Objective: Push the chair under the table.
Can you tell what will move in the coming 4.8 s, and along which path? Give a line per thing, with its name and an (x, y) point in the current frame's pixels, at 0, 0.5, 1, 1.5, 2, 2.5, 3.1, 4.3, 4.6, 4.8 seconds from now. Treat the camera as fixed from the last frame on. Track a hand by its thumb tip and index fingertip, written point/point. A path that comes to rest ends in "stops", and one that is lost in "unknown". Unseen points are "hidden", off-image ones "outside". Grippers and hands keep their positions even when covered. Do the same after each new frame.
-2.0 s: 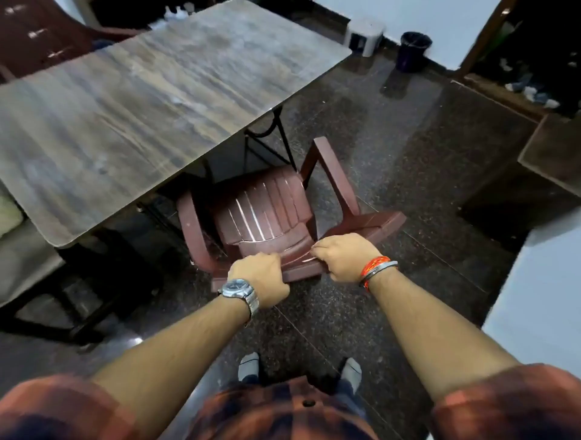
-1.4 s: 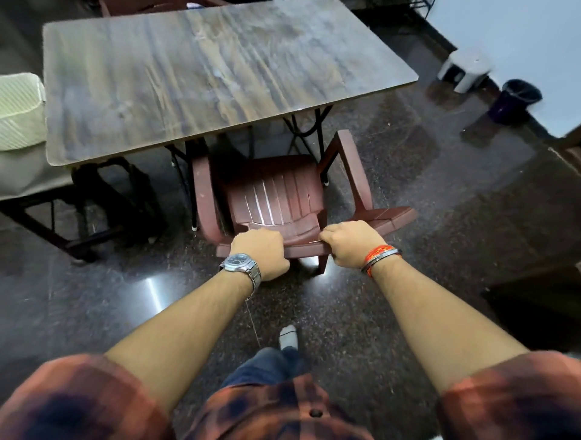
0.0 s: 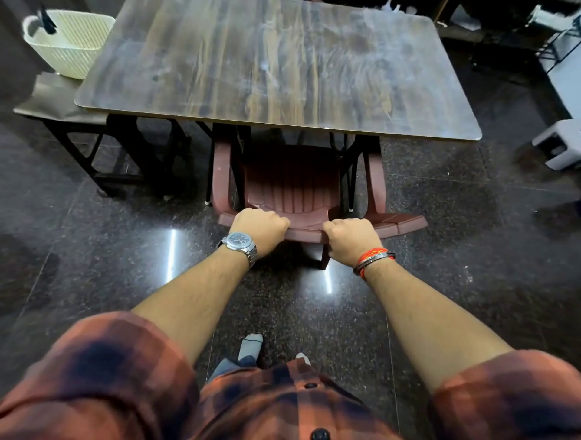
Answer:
maroon plastic armchair with sticker: (298, 192) (292, 180) (287, 179) (287, 179) outside stops
left hand: (275, 223)/(275, 224) (254, 204)/(257, 205) (252, 205)/(257, 205) (255, 213)/(257, 207) (362, 178)/(349, 157) (501, 123)/(493, 92) (508, 50)/(493, 31) outside outside outside
right hand: (329, 240)/(329, 231) (306, 225)/(307, 213) (311, 225)/(311, 216) (310, 225)/(311, 214) (387, 176)/(402, 157) (523, 130)/(548, 112) (526, 50)/(538, 34) outside outside outside

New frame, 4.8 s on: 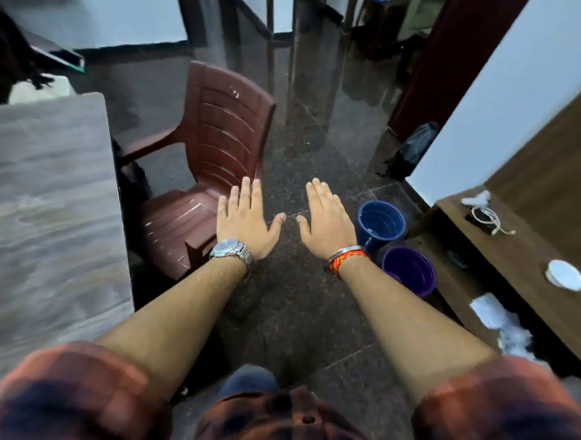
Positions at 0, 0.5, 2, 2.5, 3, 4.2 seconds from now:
maroon plastic armchair: (207, 177) (207, 177) (210, 173) (210, 189) (205, 205) (169, 231)
left hand: (280, 211)/(253, 179) (288, 105)/(262, 92) (251, 97)/(249, 103) (276, 126)/(273, 129) (270, 145)/(267, 151) (230, 167)/(227, 170)
right hand: (302, 217)/(311, 183) (298, 123)/(288, 90) (246, 92)/(239, 95) (270, 106)/(259, 109) (256, 116)/(253, 122) (221, 136)/(214, 139)

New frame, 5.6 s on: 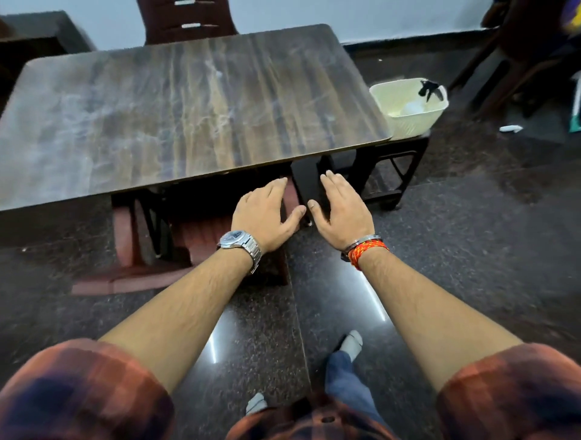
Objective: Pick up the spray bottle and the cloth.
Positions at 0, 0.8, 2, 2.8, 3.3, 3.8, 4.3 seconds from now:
white spray bottle with black nozzle: (418, 103) (418, 103) (418, 93) (389, 49) (361, 71) (335, 82) (341, 84)
red checkered cloth: hidden (389, 118) (389, 118) (389, 118) (384, 120) (381, 123) (386, 94)
left hand: (302, 207)/(283, 179) (414, 104)/(396, 82) (419, 82)/(395, 66) (392, 29)/(392, 35) (363, 37)/(362, 50) (338, 45)/(334, 53) (348, 47)/(341, 58)
right hand: (313, 202)/(324, 178) (427, 103)/(438, 89) (428, 83)/(428, 85) (397, 17)/(384, 15) (397, 111)/(390, 116) (388, 123)/(390, 124) (390, 70)/(389, 66)

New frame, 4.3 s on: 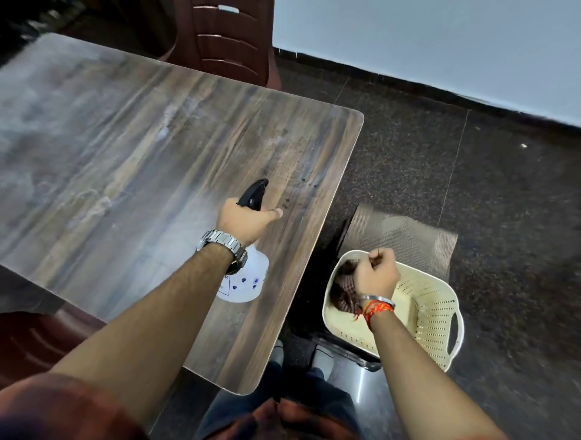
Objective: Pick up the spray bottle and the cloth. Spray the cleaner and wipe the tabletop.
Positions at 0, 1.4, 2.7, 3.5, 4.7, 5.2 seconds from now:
white spray bottle with black nozzle: (245, 254) (89, 264) (118, 231) (121, 222) (138, 172) (143, 147)
red checkered cloth: (348, 287) (217, 252) (255, 257) (256, 260) (260, 166) (225, 116)
left hand: (279, 209)/(262, 219) (137, 227)/(136, 215) (169, 196)/(159, 198) (174, 190)/(162, 190) (179, 147)/(168, 155) (175, 126)/(169, 133)
right hand: (367, 261)/(367, 257) (236, 197)/(229, 182) (199, 264)/(225, 247) (202, 263)/(229, 243) (218, 155)/(235, 143) (196, 117)/(197, 105)

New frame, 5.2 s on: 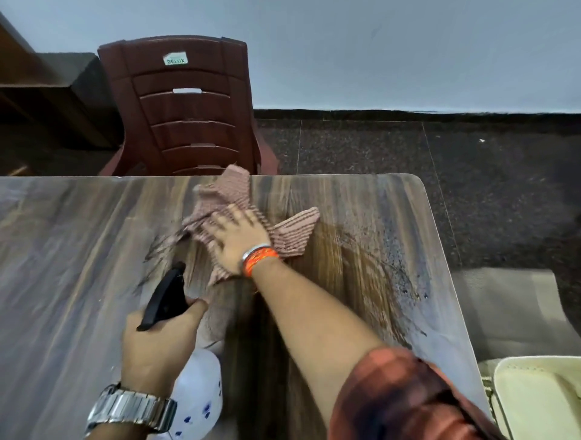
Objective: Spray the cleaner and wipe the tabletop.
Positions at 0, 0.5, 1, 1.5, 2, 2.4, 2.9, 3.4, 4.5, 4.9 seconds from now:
white spray bottle with black nozzle: (186, 372) (220, 378) (243, 427) outside outside outside outside outside outside outside
red checkered cloth: (241, 225) (392, 219) (400, 256) (352, 365) outside outside outside (207, 382) outside outside
left hand: (209, 291)/(200, 303) (241, 303)/(236, 318) (270, 335)/(267, 347) (272, 410)/outside outside outside outside outside outside outside
right hand: (210, 246)/(204, 227) (344, 213)/(358, 195) (371, 270)/(376, 240) (302, 406)/(300, 355) outside outside outside/(282, 403) (177, 424)/(176, 383) outside outside

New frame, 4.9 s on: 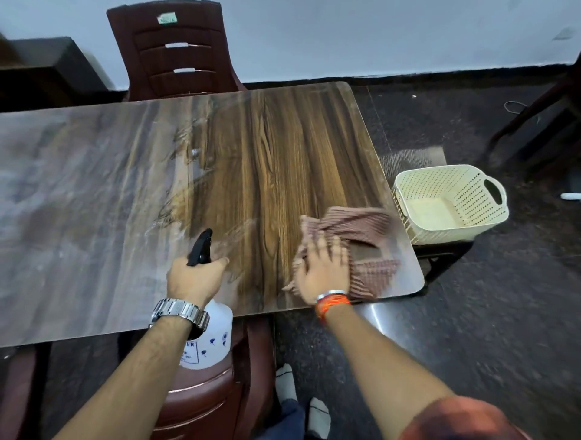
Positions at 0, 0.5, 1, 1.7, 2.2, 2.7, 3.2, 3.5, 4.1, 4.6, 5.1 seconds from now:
white spray bottle with black nozzle: (204, 316) (176, 352) (87, 361) (17, 409) outside outside outside outside outside outside outside
red checkered cloth: (345, 249) (344, 243) (143, 284) (258, 275) (68, 310) (12, 322) (57, 294) (58, 292) outside outside outside
left hand: (225, 257)/(219, 269) (197, 289)/(190, 300) (113, 293)/(103, 306) (55, 338)/(46, 348) (1, 344)/outside outside outside outside outside outside outside
right hand: (300, 263)/(309, 241) (318, 258)/(327, 237) (120, 329)/(121, 308) (219, 279)/(239, 255) (57, 326)/(44, 318) (3, 277)/(38, 263) (36, 315)/(64, 287) (28, 304)/(66, 278) outside/(2, 263) outside outside

